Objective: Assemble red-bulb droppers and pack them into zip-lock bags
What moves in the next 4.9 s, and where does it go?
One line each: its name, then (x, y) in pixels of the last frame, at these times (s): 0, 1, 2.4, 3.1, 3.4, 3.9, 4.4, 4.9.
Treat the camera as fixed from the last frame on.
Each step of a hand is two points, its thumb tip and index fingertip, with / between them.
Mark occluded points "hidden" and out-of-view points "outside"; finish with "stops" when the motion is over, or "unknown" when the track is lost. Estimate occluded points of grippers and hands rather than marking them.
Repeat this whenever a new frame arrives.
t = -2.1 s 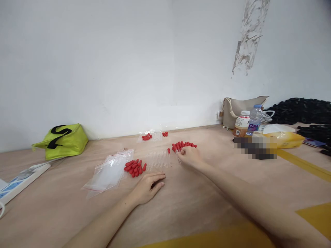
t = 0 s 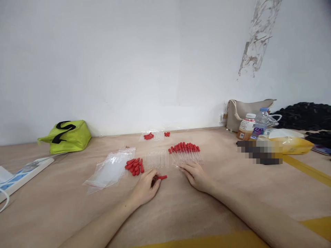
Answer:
red rubber bulb: (162, 178) (165, 173) (175, 155) (174, 148) hidden hidden hidden hidden
clear glass dropper tube: (180, 167) (174, 174) (181, 162) hidden hidden hidden hidden hidden
red rubber bulb: hidden hidden hidden hidden hidden (132, 163) (133, 164) (163, 178)
clear glass dropper tube: hidden hidden hidden hidden hidden hidden (183, 163) (177, 172)
left hand: (161, 179)/(162, 180) (166, 175)/(169, 176) (161, 179)/(164, 173) (163, 182)/(168, 175) (157, 175)/(160, 174) (137, 162)/(133, 166) (140, 161)/(138, 164) (166, 180)/(165, 173)
right hand: (185, 170)/(179, 167) (179, 177)/(179, 180) (182, 164)/(184, 170) (173, 151)/(176, 153) (168, 157)/(171, 157) (169, 156)/(171, 156) (184, 163)/(188, 165) (183, 173)/(182, 174)

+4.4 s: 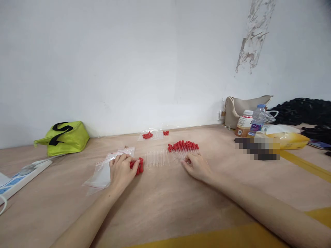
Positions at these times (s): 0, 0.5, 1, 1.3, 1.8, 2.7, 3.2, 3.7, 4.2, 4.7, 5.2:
red rubber bulb: (132, 164) (162, 177) (163, 172) (163, 172) (164, 179) (164, 179) (173, 144) hidden hidden hidden hidden
clear glass dropper tube: (182, 161) (176, 170) (174, 170) (173, 173) (173, 178) (172, 178) (178, 151) hidden hidden hidden hidden
red rubber bulb: hidden (144, 167) (144, 167) (144, 167) (144, 167) (144, 167) (144, 167) (144, 167) (140, 167) (162, 180) (161, 173)
clear glass dropper tube: hidden hidden hidden hidden hidden hidden hidden hidden hidden (183, 157) (175, 172)
left hand: (139, 161)/(137, 163) (165, 179)/(164, 171) (163, 173)/(164, 175) (164, 174)/(166, 175) (167, 179)/(169, 183) (166, 180)/(168, 178) (167, 184)/(172, 177) (166, 185)/(172, 178) (146, 167)/(141, 170) (157, 180)/(159, 182) (163, 174)/(165, 176)
right hand: (183, 161)/(187, 163) (182, 171)/(181, 172) (180, 172)/(175, 171) (179, 175)/(173, 173) (178, 177)/(174, 178) (175, 180)/(177, 183) (177, 148)/(180, 155) (170, 150)/(174, 153) (170, 159)/(169, 157) (184, 158)/(182, 157) (181, 173)/(179, 174)

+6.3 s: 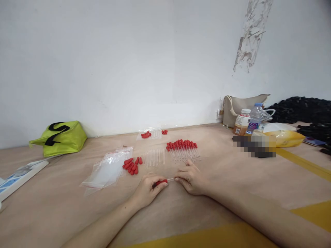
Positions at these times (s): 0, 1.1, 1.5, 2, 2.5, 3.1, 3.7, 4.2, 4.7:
red rubber bulb: (162, 182) (196, 152) (180, 147) hidden hidden hidden hidden hidden hidden
clear glass dropper tube: (172, 179) (200, 157) hidden hidden hidden hidden hidden hidden hidden
red rubber bulb: hidden hidden hidden hidden hidden (137, 162) (158, 174) (159, 174) (159, 171)
clear glass dropper tube: hidden hidden hidden hidden hidden (187, 159) (182, 161) (171, 168) (169, 171)
left hand: (167, 183)/(167, 187) (163, 184)/(167, 176) (162, 184)/(168, 176) (162, 184)/(167, 175) (162, 184)/(167, 176) (141, 159)/(139, 162) (153, 173)/(154, 174) (161, 174)/(163, 175) (161, 172)/(162, 174)
right hand: (178, 179)/(176, 181) (191, 153)/(192, 158) (178, 147)/(179, 152) (171, 149)/(174, 153) (166, 155)/(167, 154) (188, 160)/(189, 162) (190, 164)/(185, 163) (176, 170)/(175, 171) (176, 172)/(174, 173)

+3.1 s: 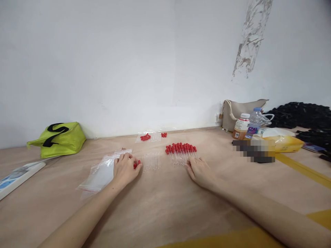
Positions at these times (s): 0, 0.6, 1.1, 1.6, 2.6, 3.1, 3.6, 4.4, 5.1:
red rubber bulb: (136, 165) (157, 178) (157, 178) (157, 175) (159, 185) (163, 172) (171, 156) hidden hidden
clear glass dropper tube: (186, 163) (181, 165) (169, 172) (167, 175) (168, 182) (172, 176) hidden hidden hidden
left hand: (140, 162)/(137, 165) (151, 177)/(152, 178) (159, 178)/(161, 179) (159, 176)/(160, 178) (164, 185)/(164, 190) (157, 180)/(158, 167) (155, 181)/(158, 174) (144, 170)/(142, 170) unknown
right hand: (187, 164)/(188, 166) (188, 168)/(184, 167) (175, 174)/(174, 175) (174, 176)/(172, 177) (172, 181)/(174, 186) (174, 176)/(176, 181) (170, 158)/(171, 162) (164, 154)/(167, 155) unknown

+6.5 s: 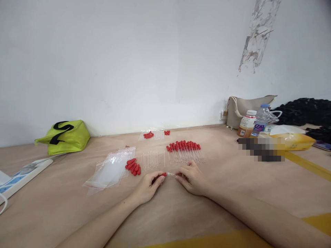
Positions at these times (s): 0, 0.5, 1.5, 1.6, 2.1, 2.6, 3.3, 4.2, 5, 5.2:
red rubber bulb: (163, 175) (164, 181) (169, 158) (174, 148) hidden hidden hidden hidden hidden hidden
clear glass dropper tube: (172, 174) (173, 179) (179, 164) (180, 154) hidden hidden hidden hidden hidden hidden
red rubber bulb: hidden hidden hidden hidden hidden hidden (128, 164) (160, 178) (162, 175) (162, 179)
clear glass dropper tube: hidden hidden (166, 160) (166, 160) (166, 160) (175, 161) (190, 162) (182, 169) (171, 175) (171, 178)
left hand: (165, 177)/(167, 180) (167, 181)/(168, 187) (161, 177)/(163, 168) (161, 178)/(163, 172) (162, 180)/(164, 179) (162, 181)/(164, 180) (130, 160)/(127, 163) (158, 178)/(162, 176) (164, 177)/(166, 178) (165, 179)/(167, 183)
right hand: (179, 177)/(177, 178) (178, 177)/(175, 178) (181, 166)/(181, 169) (181, 157)/(182, 162) (171, 152)/(174, 156) (165, 156)/(167, 157) (191, 164)/(193, 167) (188, 171)/(183, 170) (177, 176)/(173, 177) (176, 177)/(171, 179)

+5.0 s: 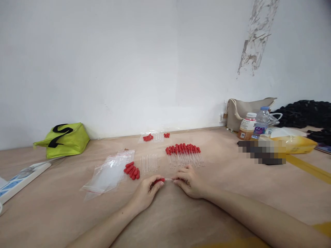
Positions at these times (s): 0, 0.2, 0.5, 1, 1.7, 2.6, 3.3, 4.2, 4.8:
red rubber bulb: (161, 180) (161, 184) (160, 187) (161, 183) (175, 151) hidden hidden hidden hidden
red rubber bulb: hidden hidden hidden hidden hidden (127, 168) (158, 183) (162, 183) (165, 190)
clear glass dropper tube: hidden hidden hidden hidden hidden (156, 164) (183, 170) (171, 184) (172, 190)
left hand: (163, 182)/(165, 182) (164, 184)/(167, 187) (166, 187)/(166, 191) (162, 184)/(165, 179) (161, 186)/(164, 186) (127, 164)/(125, 167) (161, 184)/(164, 184) (164, 184)/(167, 187) (166, 193)/(169, 192)
right hand: (176, 181)/(172, 182) (175, 182)/(171, 183) (174, 184)/(174, 189) (175, 184)/(177, 187) (174, 153)/(176, 157) (159, 160)/(159, 160) (185, 173)/(181, 173) (178, 186)/(174, 187) (176, 190)/(176, 195)

